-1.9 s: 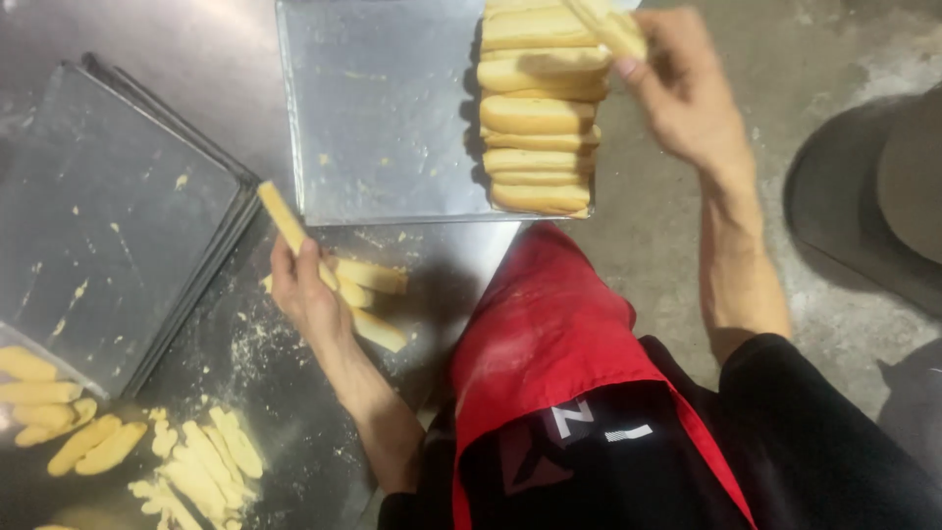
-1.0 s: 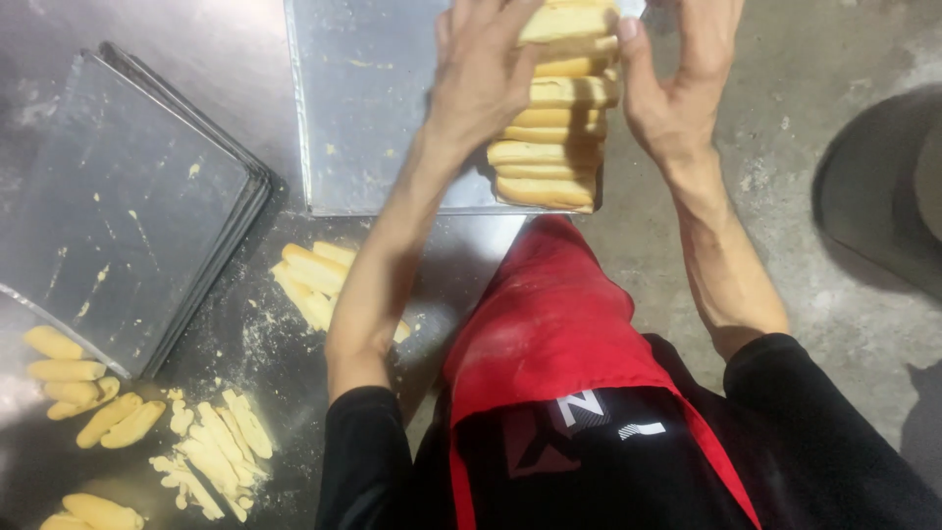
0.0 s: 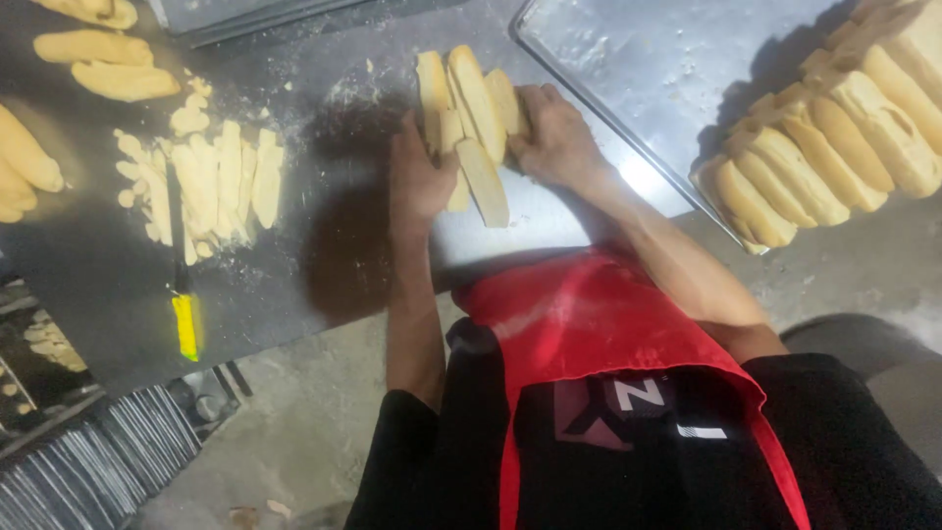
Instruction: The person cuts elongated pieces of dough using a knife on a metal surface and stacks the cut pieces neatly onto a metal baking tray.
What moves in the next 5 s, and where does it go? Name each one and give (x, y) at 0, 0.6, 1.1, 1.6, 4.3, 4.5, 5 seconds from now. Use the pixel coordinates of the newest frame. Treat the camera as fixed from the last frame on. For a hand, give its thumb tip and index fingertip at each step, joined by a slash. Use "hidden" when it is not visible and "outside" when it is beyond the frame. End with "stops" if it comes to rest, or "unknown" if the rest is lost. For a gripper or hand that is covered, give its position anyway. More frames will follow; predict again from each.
cut dough strip: (437, 115) (348, 126) (734, 14) outside hidden hidden hidden
handful of long dough slices: (500, 106) (517, 114) (832, 194) outside hidden hidden hidden
pair of dough slices: hidden hidden hidden hidden hidden (453, 91) (530, 68)
handful of cut dough strips: hidden hidden hidden hidden hidden (383, 105) (410, 139)
left hand: (453, 154)/(406, 113) (338, 120)/(341, 105) (714, 53)/outside (892, 90)/outside (429, 3)/outside (379, 65)/(331, 55) (438, 144)/(420, 134)
right hand: (512, 135)/(513, 96) (516, 145)/(520, 103) (852, 198)/(814, 151) outside (717, 146)/(732, 110) (476, 130)/(497, 70) (500, 97)/(516, 55)

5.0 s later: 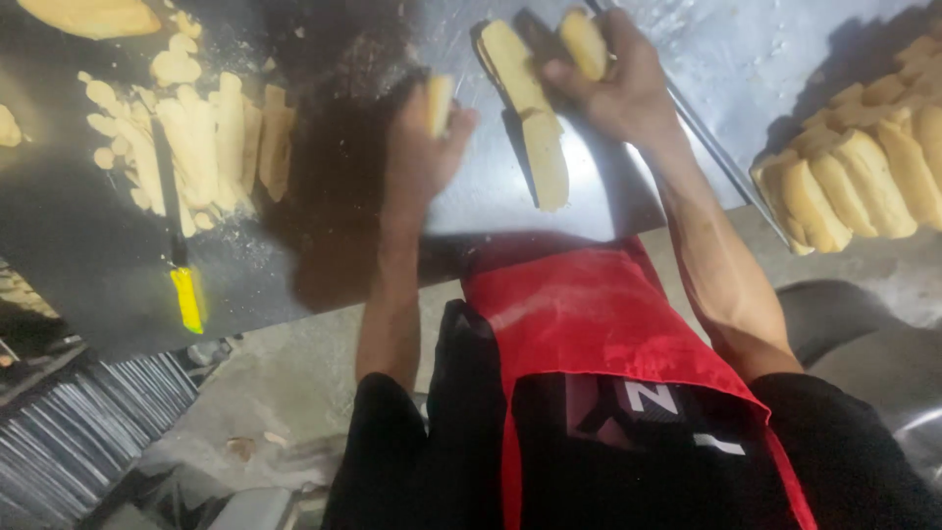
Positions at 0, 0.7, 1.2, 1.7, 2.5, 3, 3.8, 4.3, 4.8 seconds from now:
pair of dough slices: (584, 44) (599, 87) (634, 113) (704, 108) (708, 118) (709, 135) (719, 117) (724, 91) (751, 87)
handful of cut dough strips: (437, 106) (558, 189) (505, 173) (653, 134) outside outside outside outside (871, 0)
left hand: (468, 116)/(447, 101) (518, 191)/(473, 148) (483, 180)/(421, 129) (541, 112)/(539, 95) outside outside outside outside outside
right hand: (549, 72)/(569, 28) (580, 89)/(579, 50) (639, 104)/(623, 78) (687, 115)/(698, 86) (684, 146)/(692, 115) (683, 158)/(696, 116) (692, 142)/(705, 108) (697, 118)/(733, 78) (742, 91)/(766, 51)

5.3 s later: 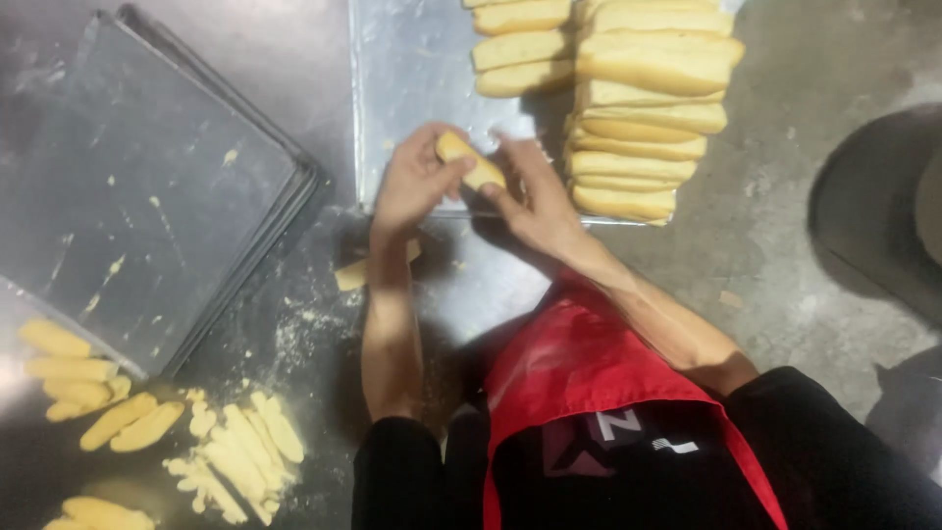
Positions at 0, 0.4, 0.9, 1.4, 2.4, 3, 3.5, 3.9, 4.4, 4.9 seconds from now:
pair of dough slices: (471, 162) (488, 118) (480, 141) (466, 157) (505, 103) hidden hidden hidden hidden hidden
flat cut dough strip: (375, 265) (375, 265) (375, 265) (375, 265) (375, 265) (328, 279) (443, 148) (433, 110) (440, 151) hidden
left hand: (466, 157)/(461, 134) (477, 123)/(441, 107) (467, 166)/(455, 138) (436, 172)/(468, 131) (486, 116)/(510, 13) (335, 275)/(315, 237) (447, 147)/(443, 119) (429, 115)/(401, 99) (365, 280)/(351, 271) (310, 432)/(302, 428)
right hand: (488, 189)/(494, 135) (491, 215)/(486, 174) (517, 235)/(505, 214) (522, 223)/(511, 206) (519, 263)/(502, 242) (489, 262)/(474, 247) (486, 261)/(468, 246) (502, 248)/(488, 234) (486, 274)/(472, 262) (475, 302)/(463, 287)

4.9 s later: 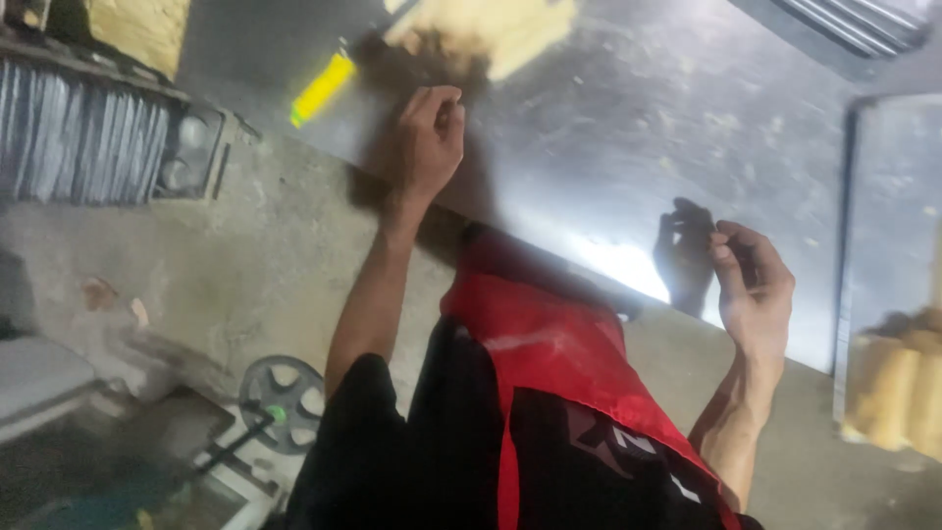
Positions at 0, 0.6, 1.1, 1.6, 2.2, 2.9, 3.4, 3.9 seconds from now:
yellow-handled knife: (362, 44) (478, 75) (466, 77) (389, 69) (428, 86) outside (685, 40) (781, 113)
handful of uncut dough rolls: hidden hidden hidden outside outside (805, 125) (781, 131) (819, 153)
left hand: (458, 108)/(458, 95) (430, 139)/(421, 118) (426, 137)/(415, 126) (437, 147)/(436, 150) (459, 173)/(461, 178) (562, 104)/(550, 115) (596, 125)/(590, 107) (676, 151)/(676, 137)
right hand: (719, 246)/(721, 226) (645, 198)/(658, 154) (681, 198)/(692, 167) outside outside (833, 131)/(866, 101) (829, 131)/(843, 124) (771, 154)/(852, 116)

